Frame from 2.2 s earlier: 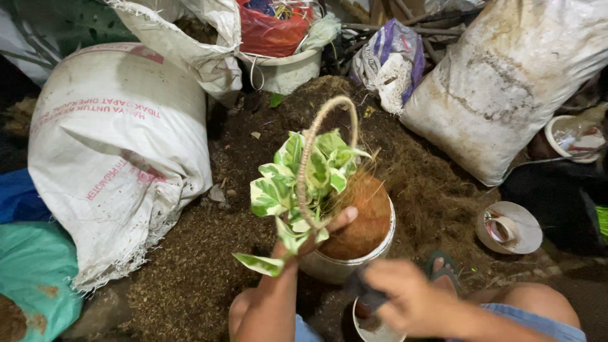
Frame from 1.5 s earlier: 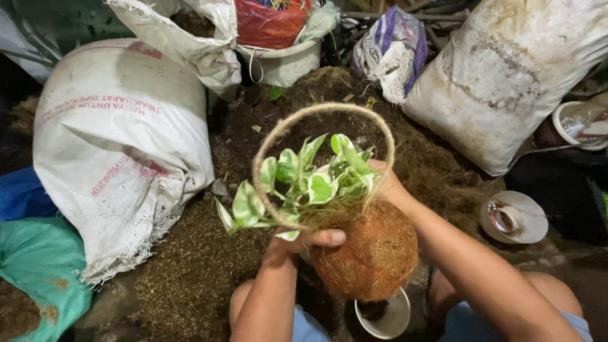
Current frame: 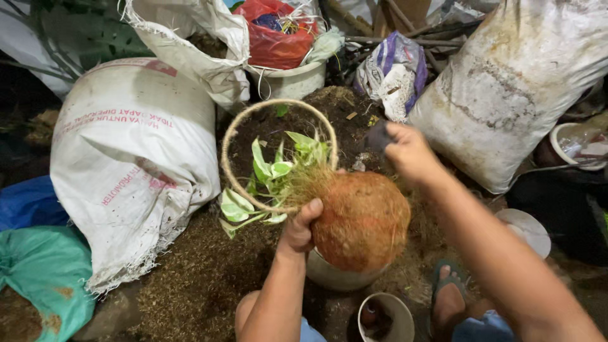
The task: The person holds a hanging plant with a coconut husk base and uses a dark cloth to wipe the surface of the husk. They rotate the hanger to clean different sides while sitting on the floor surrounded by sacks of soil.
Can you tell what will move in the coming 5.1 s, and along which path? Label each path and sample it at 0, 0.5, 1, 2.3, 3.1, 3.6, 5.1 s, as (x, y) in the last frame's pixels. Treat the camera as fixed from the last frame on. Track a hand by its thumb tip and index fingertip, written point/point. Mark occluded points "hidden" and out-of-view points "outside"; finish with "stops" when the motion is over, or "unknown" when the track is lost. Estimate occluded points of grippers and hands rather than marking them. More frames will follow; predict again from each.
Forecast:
coconut husk hanging planter with variegated plant: (351, 215) (366, 214) (343, 191) (367, 218) (368, 218) (363, 207) (350, 207)
dark cloth: (377, 139) (399, 161) hidden (387, 156) (403, 177) (416, 194) (388, 297)
left hand: (317, 204)/(339, 178) (331, 191)/(349, 195) (304, 179)/(330, 172) (335, 191)/(358, 191) (334, 192)/(356, 190) (331, 186)/(350, 182) (312, 181)/(343, 177)
right hand: (376, 148)/(364, 139) (397, 169)/(391, 158) (359, 238)/(352, 231) (388, 166)/(383, 163) (377, 194)/(372, 190) (429, 211)/(414, 201) (394, 308)/(385, 299)

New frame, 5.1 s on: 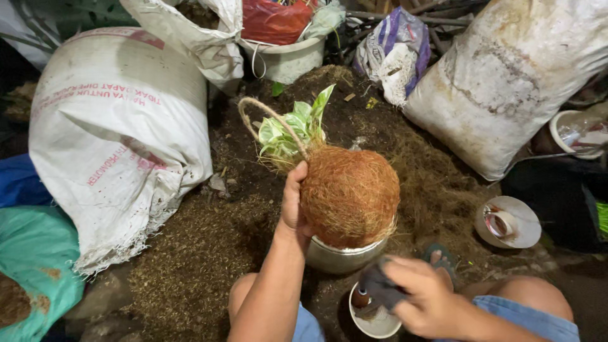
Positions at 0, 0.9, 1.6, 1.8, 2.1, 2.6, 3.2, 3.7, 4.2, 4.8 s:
coconut husk hanging planter with variegated plant: (343, 190) (349, 202) (349, 203) (358, 212) (344, 197) (365, 215) (355, 205) (357, 214) (356, 235) (372, 224)
dark cloth: (380, 283) (405, 226) (410, 221) (373, 165) (365, 278) (400, 159) (415, 261) hidden hidden hidden
left hand: (302, 162)/(336, 157) (320, 176)/(343, 168) (321, 173)/(346, 174) (330, 180)/(350, 179) (315, 167)/(340, 166) (340, 184)/(363, 186) (329, 175)/(352, 174) (330, 181)/(354, 183) (340, 219)/(355, 195) (328, 202)/(347, 176)
right hand: (386, 294)/(377, 285) (422, 238)/(418, 227) (419, 230)/(412, 225) (370, 176)/(359, 169) (366, 284)/(360, 280) (400, 173)/(389, 166) (425, 271)/(415, 260) (377, 194)/(365, 191) (411, 171)/(403, 167) (371, 198)/(364, 191)

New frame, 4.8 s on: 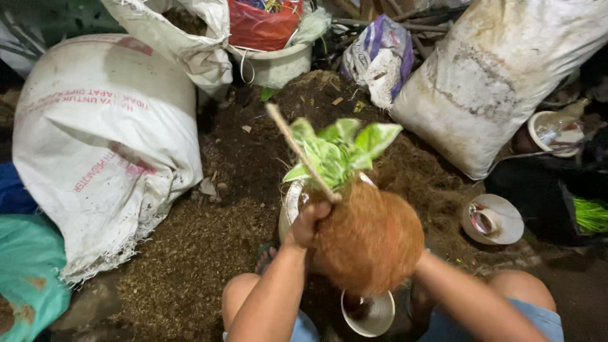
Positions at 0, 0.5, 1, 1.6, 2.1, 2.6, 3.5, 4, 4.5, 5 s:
coconut husk hanging planter with variegated plant: (363, 226) (349, 204) (359, 210) (360, 223) (364, 236) (365, 245) (346, 213) (358, 245) (335, 230) (334, 251)
dark cloth: hidden (399, 274) (403, 238) (407, 201) (402, 195) (394, 198) (369, 253) (371, 199) (384, 196) (381, 189)
left hand: (320, 206)/(339, 182) (326, 180)/(338, 178) (328, 185)/(348, 179) (338, 197)/(356, 200) (351, 214)/(342, 212) (336, 233)/(347, 221) (312, 210)/(315, 180) (314, 227)/(331, 210) (332, 216)/(337, 207) (254, 223)/(267, 212)
right hand: (363, 203)/(356, 197) (406, 282)/(397, 268) (369, 207)/(363, 202) (402, 206)/(396, 203) (398, 195)/(392, 191) (388, 199)/(381, 200) (384, 267)/(378, 247) (366, 201)/(355, 192) (382, 202)/(373, 197) (384, 195)/(377, 192)

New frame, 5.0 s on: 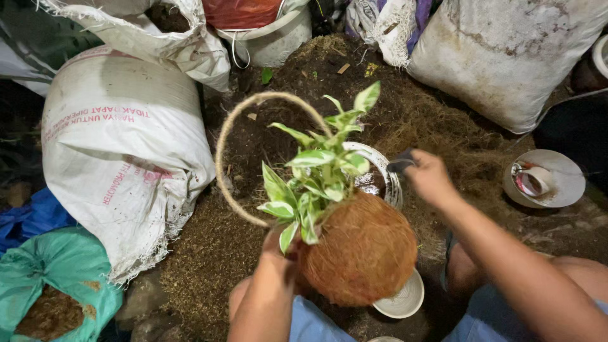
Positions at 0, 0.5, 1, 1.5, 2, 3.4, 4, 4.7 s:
coconut husk hanging planter with variegated plant: (351, 237) (339, 192) (367, 233) (350, 198) (371, 223) (362, 216) (361, 225) (341, 206)
dark cloth: (401, 163) (364, 272) (395, 158) (349, 270) (393, 152) hidden hidden (374, 212)
left hand: (265, 217)/(278, 205) (327, 184)/(326, 170) (359, 222)/(356, 199) (339, 191)/(328, 172) (333, 184)/(357, 182) (348, 204)/(330, 181) (357, 215)/(345, 183) (340, 187)/(328, 167)
right hand: (405, 170)/(396, 168) (371, 283)/(368, 272) (388, 178)/(384, 168) (355, 273)/(345, 269) (396, 175)/(395, 164) (362, 227)/(357, 212) (392, 180)/(390, 171) (385, 221)/(375, 211)

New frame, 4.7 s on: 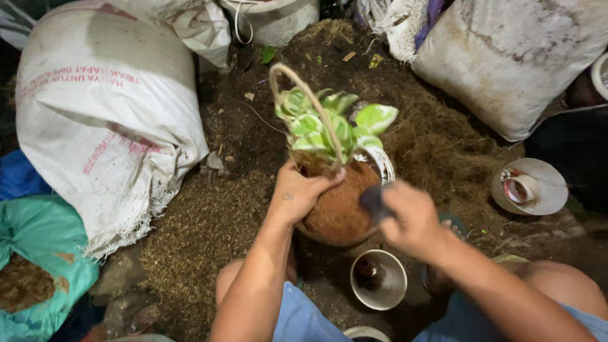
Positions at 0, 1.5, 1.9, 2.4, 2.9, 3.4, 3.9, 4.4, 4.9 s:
coconut husk hanging planter with variegated plant: (340, 195) (372, 225) (336, 185) (362, 228) (346, 208) (360, 233) (333, 197) (360, 222) (356, 220)
dark cloth: (374, 202) (408, 159) (367, 249) (389, 181) (391, 181) (392, 181) (377, 265) (388, 225) (398, 187)
left hand: (341, 175)/(329, 154) (348, 220)/(352, 183) (304, 177)/(309, 145) (339, 201)/(354, 184) (314, 196)/(324, 161) (334, 207)/(352, 182) (304, 176)/(321, 161) (327, 201)/(348, 174) (326, 198)/(346, 173)
right hand: (384, 213)/(375, 201) (402, 166)/(393, 155) (366, 251)/(353, 239) (390, 188)/(378, 179) (357, 261)/(342, 242) (387, 187)/(378, 179) (388, 274)/(379, 261) (370, 230)/(361, 225) (399, 192)/(394, 187)

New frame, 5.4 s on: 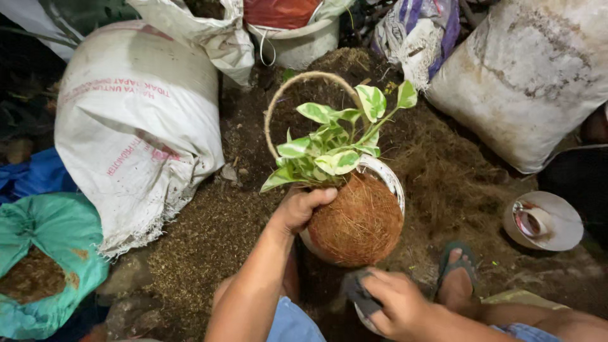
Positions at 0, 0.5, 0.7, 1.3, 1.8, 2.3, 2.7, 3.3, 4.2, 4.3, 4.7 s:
coconut husk hanging planter with variegated plant: (351, 209) (373, 253) (364, 224) (377, 253) (358, 211) (377, 235) (367, 222) (367, 230) (373, 228) (378, 223) (380, 202)
dark cloth: (361, 293) hidden hidden hidden (364, 280) (395, 191) (416, 202) hidden hidden hidden hidden
left hand: (332, 193)/(339, 169) (351, 241)/(366, 207) (343, 217)/(353, 182) (360, 242)/(371, 215) (353, 205)/(354, 181) (351, 214)/(365, 188) (369, 213)/(362, 189) (336, 223)/(352, 202) (368, 217)/(362, 183) (374, 226)/(369, 180) (335, 189)/(333, 166)
right hand: (370, 304)/(361, 288) (385, 213)/(380, 208) (357, 273)/(353, 268) (404, 205)/(399, 194) (371, 288)/(366, 276) (392, 198)/(383, 199) (416, 200)/(383, 203) (383, 212)/(384, 193) (393, 216)/(381, 206) (403, 207)/(383, 200) (418, 189)/(401, 179)

